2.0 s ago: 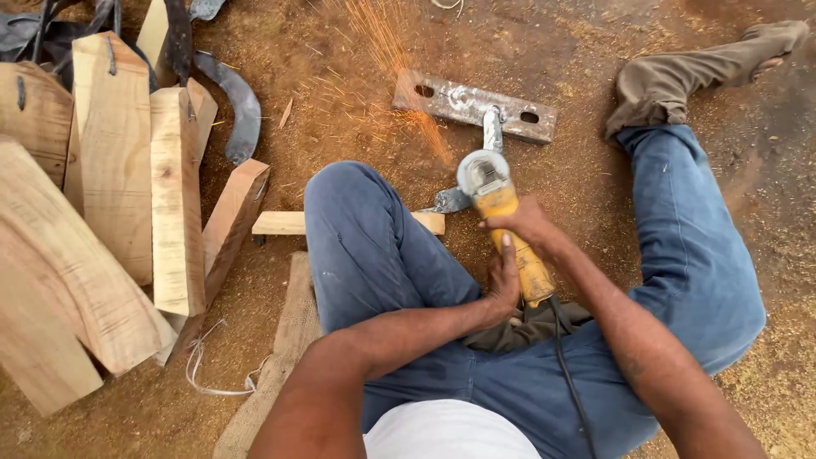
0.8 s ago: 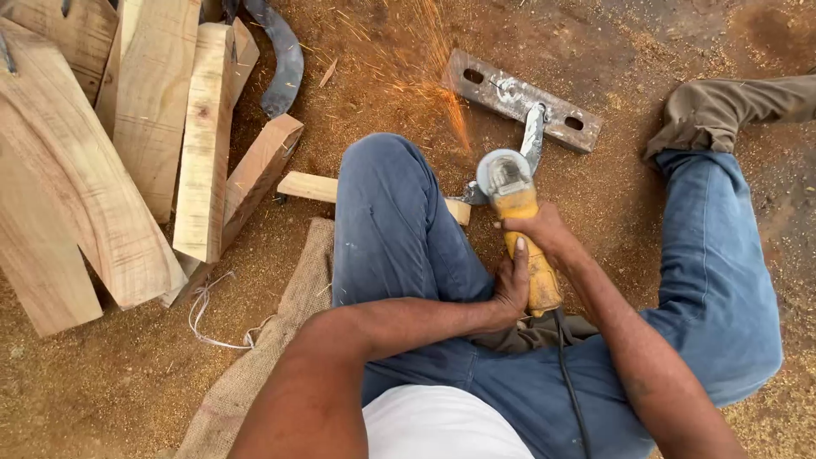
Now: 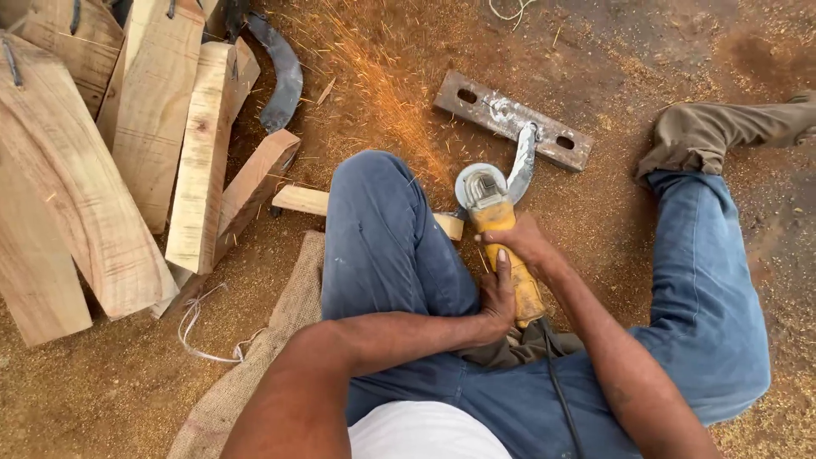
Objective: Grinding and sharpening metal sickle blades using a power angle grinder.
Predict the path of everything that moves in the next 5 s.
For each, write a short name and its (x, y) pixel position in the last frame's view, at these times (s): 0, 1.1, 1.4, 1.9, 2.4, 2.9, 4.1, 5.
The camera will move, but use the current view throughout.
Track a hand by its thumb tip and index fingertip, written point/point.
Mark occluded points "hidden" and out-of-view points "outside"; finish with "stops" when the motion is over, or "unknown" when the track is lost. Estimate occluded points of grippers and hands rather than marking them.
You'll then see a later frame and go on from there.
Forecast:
yellow angle grinder: (500, 237) (541, 177) (540, 183) (549, 184) (544, 219) (547, 218) (536, 187) (517, 208)
left hand: (501, 257)/(511, 261) (538, 188)/(546, 198) (539, 191)/(540, 193) (545, 197)/(549, 204) (546, 231)/(550, 234) (541, 236)/(548, 245) (532, 199)/(538, 210) (514, 221)/(519, 239)
right hand: (482, 238)/(486, 227) (526, 170)/(528, 163) (526, 177)/(529, 169) (534, 175)/(537, 168) (529, 216)/(530, 203) (533, 212)/(534, 207) (519, 179)/(522, 174) (499, 200)/(500, 198)

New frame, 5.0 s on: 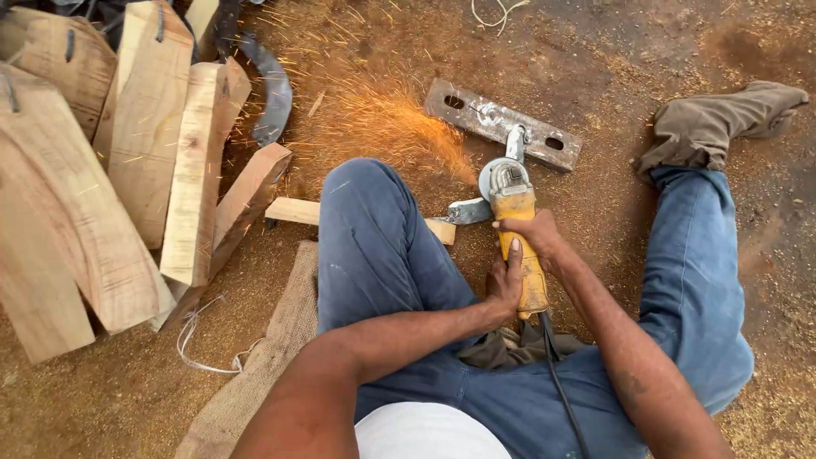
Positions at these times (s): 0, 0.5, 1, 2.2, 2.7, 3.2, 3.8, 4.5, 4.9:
yellow angle grinder: (518, 232) (497, 253) (526, 204) (646, 212) (611, 218) (586, 222) (569, 238) (482, 199) (485, 197)
sickle blade with wooden handle: (442, 232) (442, 232) (442, 232) hidden (425, 155) (394, 169) (420, 147) (411, 124) (411, 125)
left hand: (515, 245)/(522, 263) (499, 269)/(503, 275) (522, 220)/(529, 230) unknown
right hand: (498, 226)/(500, 223) (479, 249)/(481, 239) (509, 200)/(510, 193) (644, 197)/(632, 190) unknown

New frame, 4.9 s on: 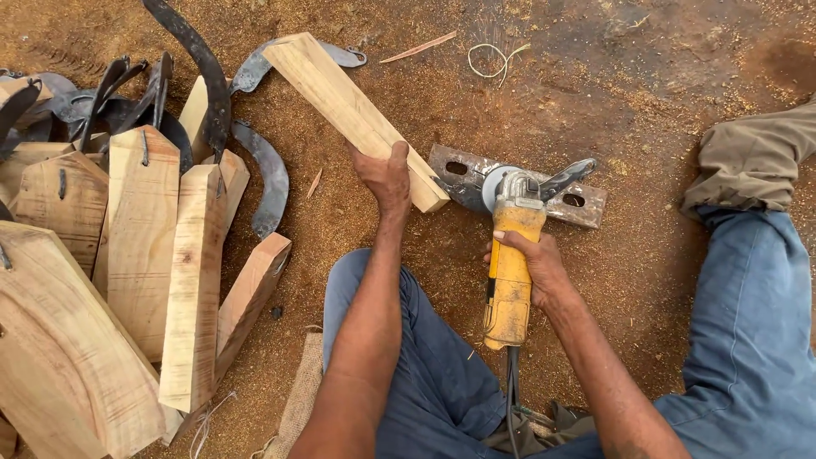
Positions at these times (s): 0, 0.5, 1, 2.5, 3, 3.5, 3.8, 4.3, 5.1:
yellow angle grinder: (514, 252) (523, 260) (550, 255) (549, 254) (553, 250) (605, 223) (648, 239) (670, 285) (608, 282)
sickle blade with wooden handle: (427, 193) (426, 192) (428, 193) (433, 195) (434, 193) (432, 193) (423, 184) (458, 262) (467, 264)
left hand: (401, 144)/(358, 126) (399, 141)/(350, 126) (401, 142)/(353, 126) (405, 142)/(352, 127) (407, 142)/(356, 126) (406, 142)/(357, 120) (390, 130)/(348, 115) (446, 308)/(470, 328) (477, 337)/(451, 275)
right hand: (499, 237)/(496, 233) (509, 246)/(508, 240) (534, 244)/(541, 233) (531, 244)/(536, 235) (535, 242)/(541, 233) (589, 206)/(592, 201) (639, 217)/(637, 212) (674, 258)/(656, 245) (599, 256)/(592, 254)

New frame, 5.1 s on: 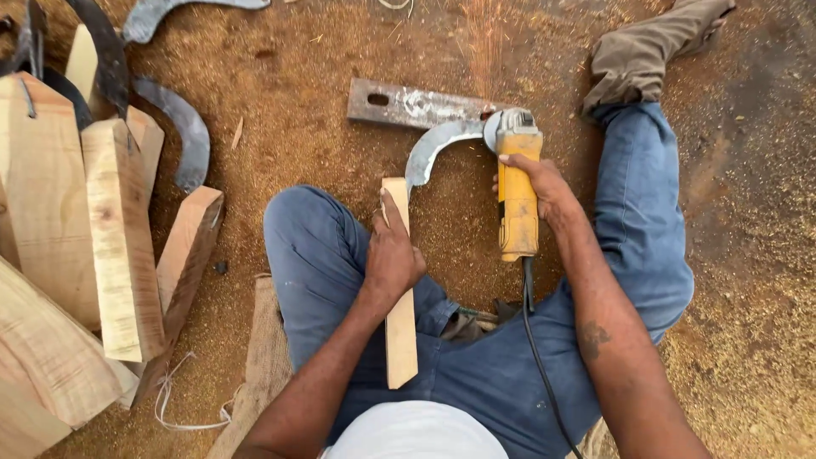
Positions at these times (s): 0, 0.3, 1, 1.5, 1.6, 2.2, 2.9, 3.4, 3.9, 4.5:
yellow angle grinder: (516, 184) (529, 174) (480, 184) (481, 191) (474, 202) (475, 197) (473, 194) (471, 194) (469, 202) (468, 204)
right hand: (505, 159)/(502, 163) (513, 152)/(513, 156) (465, 169)/(464, 167) (463, 172)/(463, 172) (459, 180)/(457, 181) (460, 179)/(458, 180) (461, 173)/(460, 173) (460, 173)/(460, 173) (451, 181)/(449, 185) (452, 182)/(449, 181)

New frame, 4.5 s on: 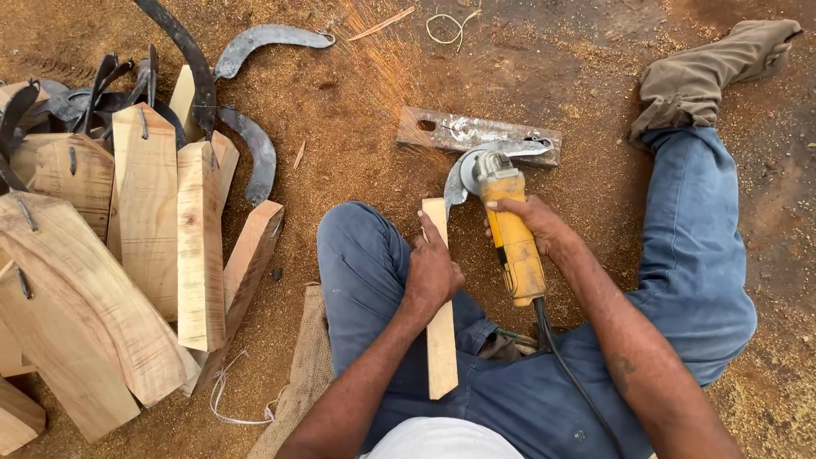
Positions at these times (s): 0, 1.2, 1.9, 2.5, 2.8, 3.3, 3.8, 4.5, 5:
yellow angle grinder: (510, 226) (589, 208) (593, 205) (602, 209) (594, 227) (533, 226) (490, 223) (508, 230) (517, 225)
sickle blade with wooden handle: (435, 214) (443, 219) (433, 232) (431, 183) (413, 160) (410, 177) stops
left hand: (447, 265)/(417, 214) (423, 247)/(421, 206) (423, 281)/(435, 276) (433, 196)/(425, 176) (319, 101)/(344, 80) (324, 106)/(365, 111) (327, 109)/(369, 113) stops
right hand: (494, 203)/(492, 203) (582, 179)/(577, 181) (600, 174)/(583, 171) (615, 174)/(593, 172) (600, 195)/(579, 195) (518, 205)/(518, 205) (483, 198)/(477, 203) (495, 207)/(494, 209) (505, 205)/(505, 206)

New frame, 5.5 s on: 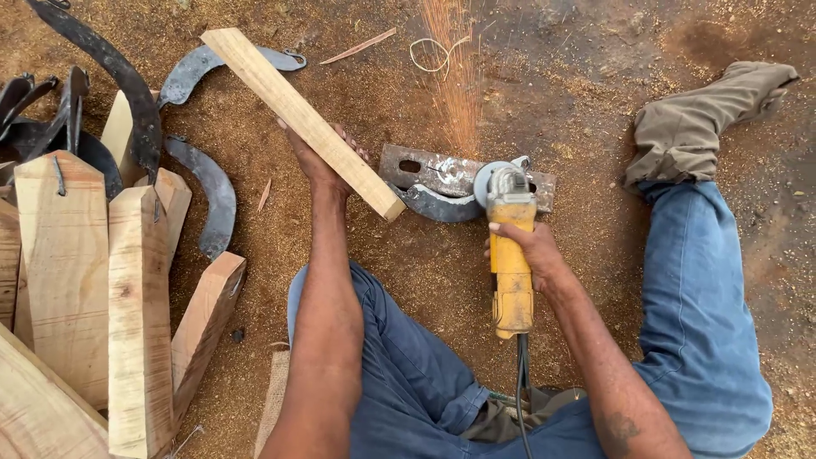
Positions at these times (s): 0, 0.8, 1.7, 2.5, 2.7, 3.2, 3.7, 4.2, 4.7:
yellow angle grinder: (510, 247) (502, 251) (515, 245) (533, 221) (507, 245) (505, 250) (576, 230) (588, 258) (558, 265)
sickle blade with wooden handle: (385, 203) (382, 204) (381, 207) (382, 204) (382, 204) (385, 200) (380, 202) (421, 286) (427, 277)
left hand: (280, 127)/(324, 127) (278, 130)/(321, 126) (279, 132)/(328, 136) (282, 132)/(330, 134) (277, 133)/(329, 134) (282, 129)/(332, 130) (292, 126)/(337, 125) (424, 291)/(433, 324) (451, 311)/(401, 257)
right hand: (494, 229)/(494, 226) (487, 234)/(487, 231) (503, 222)/(505, 219) (520, 202)/(519, 202) (496, 228)/(497, 225) (491, 234)/(494, 228) (566, 203)/(562, 200) (582, 229)/(570, 228) (543, 235)/(541, 235)

